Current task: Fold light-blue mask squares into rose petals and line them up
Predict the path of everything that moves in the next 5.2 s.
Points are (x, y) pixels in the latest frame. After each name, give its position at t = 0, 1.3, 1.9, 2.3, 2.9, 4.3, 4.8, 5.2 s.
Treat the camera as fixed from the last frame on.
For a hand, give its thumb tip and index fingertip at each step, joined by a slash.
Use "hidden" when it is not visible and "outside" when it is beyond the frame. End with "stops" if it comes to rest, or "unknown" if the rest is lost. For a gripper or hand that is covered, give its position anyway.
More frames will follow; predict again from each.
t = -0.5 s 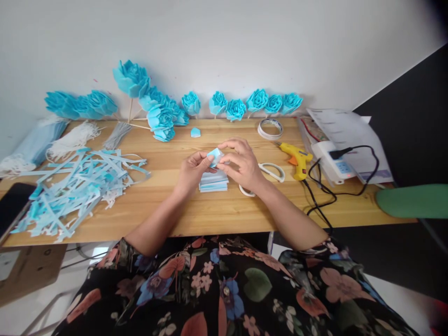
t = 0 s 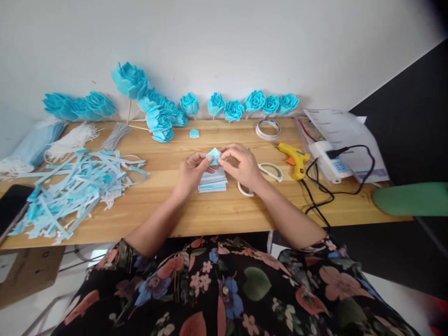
right hand: (219, 161)/(222, 163) (225, 160)/(215, 150) (219, 164)/(216, 161) (219, 165)/(215, 145) (220, 164)/(214, 147) (222, 157)/(222, 162) (224, 154)/(225, 159) (221, 159)/(223, 164)

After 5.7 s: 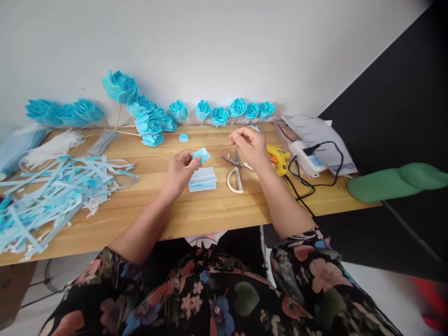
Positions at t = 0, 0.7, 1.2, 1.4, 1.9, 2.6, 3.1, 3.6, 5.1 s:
light-blue mask square: (202, 155) (204, 157) (194, 151) (193, 156) (190, 158) (188, 160) (190, 161) (189, 157) (191, 154)
small white tape piece: hidden hidden (236, 154) (235, 152) (190, 154) (190, 158) (190, 161) hidden hidden
left hand: (201, 158)/(199, 164) (204, 159)/(201, 163) (194, 153)/(191, 156) (194, 159)/(188, 161) (190, 159)/(186, 162) (189, 158)/(185, 163) (191, 161)/(186, 167) (195, 162)/(191, 166) (191, 157)/(187, 161)
right hand: (233, 134)/(230, 140) (233, 163)/(232, 160) (238, 155)/(235, 157) (239, 152)/(235, 153) (196, 153)/(187, 151) (195, 159)/(189, 159) (197, 155)/(189, 145) (194, 157)/(190, 141) (194, 156)/(192, 145)

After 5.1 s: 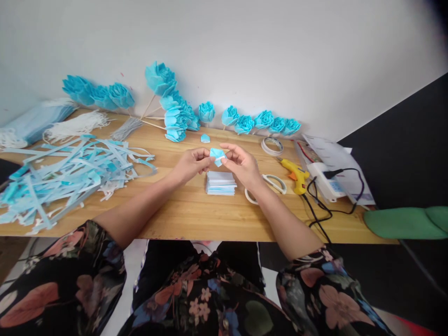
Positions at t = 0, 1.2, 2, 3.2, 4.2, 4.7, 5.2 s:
small white tape piece: hidden hidden (249, 164) (248, 165) (247, 158) (225, 158) (226, 163)
left hand: (218, 159)/(212, 162) (219, 161)/(210, 165) (218, 161)/(209, 164) (219, 161)/(211, 164) (218, 160)/(211, 164) (220, 161)/(213, 170) (222, 164)/(215, 175)
right hand: (221, 159)/(218, 147) (257, 168)/(253, 166) (256, 166)/(251, 166) (256, 165)/(250, 165) (246, 159)/(247, 161) (233, 159)/(228, 158) (231, 165)/(224, 164)

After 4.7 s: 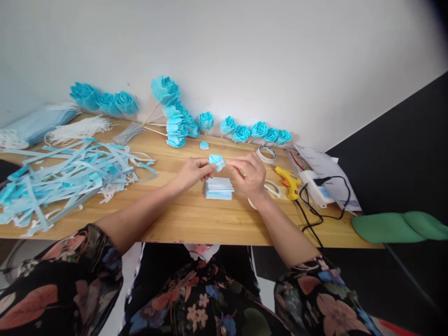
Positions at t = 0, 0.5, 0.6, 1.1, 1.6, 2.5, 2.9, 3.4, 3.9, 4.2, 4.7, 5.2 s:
light-blue mask square: (217, 162) (219, 164) (219, 164) (216, 161) (221, 165) (223, 166) (222, 166) (223, 176) (224, 169) (221, 167) (218, 163) (206, 167)
small white tape piece: hidden hidden hidden hidden hidden hidden hidden hidden hidden hidden (248, 168) (223, 168)
left hand: (219, 166)/(212, 174) (221, 169)/(214, 179) (222, 169)/(214, 179) (218, 164)/(212, 176) (222, 169)/(213, 180) (220, 169)/(214, 174) (222, 171)/(215, 173) (221, 177)/(216, 180) (221, 172)/(216, 176) (218, 168)/(214, 174) (215, 164)/(211, 171) (217, 165)/(218, 166)
right hand: (231, 164)/(226, 163) (229, 170)/(223, 169) (229, 170)/(222, 169) (225, 172)/(217, 169) (225, 169)/(223, 154) (224, 171)/(221, 156) (224, 171)/(220, 156) (224, 170)/(220, 157) (253, 166)/(250, 164) (247, 179)/(246, 178) (250, 170)/(247, 171) (226, 169)/(225, 171)

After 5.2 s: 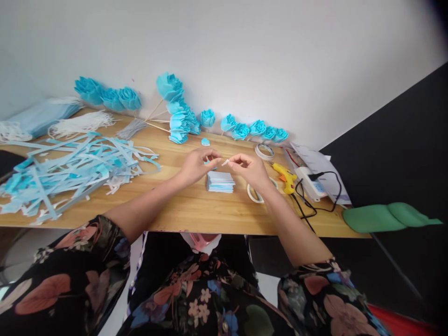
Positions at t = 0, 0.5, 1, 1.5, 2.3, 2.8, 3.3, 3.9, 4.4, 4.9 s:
light-blue mask square: (209, 161) (210, 163) (211, 166) (214, 166) (215, 165) (209, 165) (210, 165) (208, 165) (215, 158) (219, 153)
small white tape piece: (225, 162) (220, 164) (213, 158) (214, 160) (217, 159) (216, 156) (217, 155) (221, 146) (225, 140) (227, 138)
left hand: (220, 159)/(220, 160) (218, 162)/(216, 165) (213, 154)/(210, 160) (215, 157)/(212, 161) (220, 160)/(215, 163) (217, 151)/(213, 156) (217, 152)/(214, 155) (208, 157)/(210, 154) (212, 155)/(215, 156) (224, 157)/(219, 160)
right hand: (228, 163)/(227, 165) (222, 165)/(222, 167) (256, 161)/(251, 163) (252, 170)/(249, 172) (217, 164)/(219, 164) (218, 159)/(214, 158) (215, 157)/(218, 163) (213, 167)/(208, 153) (220, 156)/(222, 142) (220, 157)/(224, 139)

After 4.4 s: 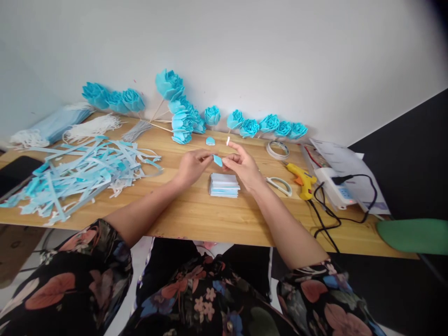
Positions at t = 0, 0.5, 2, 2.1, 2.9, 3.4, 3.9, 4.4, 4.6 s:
left hand: (214, 157)/(218, 158) (225, 160)/(221, 163) (218, 158)/(214, 163) (218, 158)/(214, 163) (219, 160)/(217, 166) (216, 160)/(213, 168) (217, 162)/(212, 170) (218, 165)/(208, 170) (215, 162)/(210, 167)
right hand: (222, 159)/(226, 143) (222, 160)/(228, 139) (226, 159)/(228, 164) (225, 160)/(229, 166) (224, 160)/(229, 147) (223, 165)/(224, 170) (224, 166)/(225, 170) (222, 166)/(223, 170) (225, 162)/(222, 164)

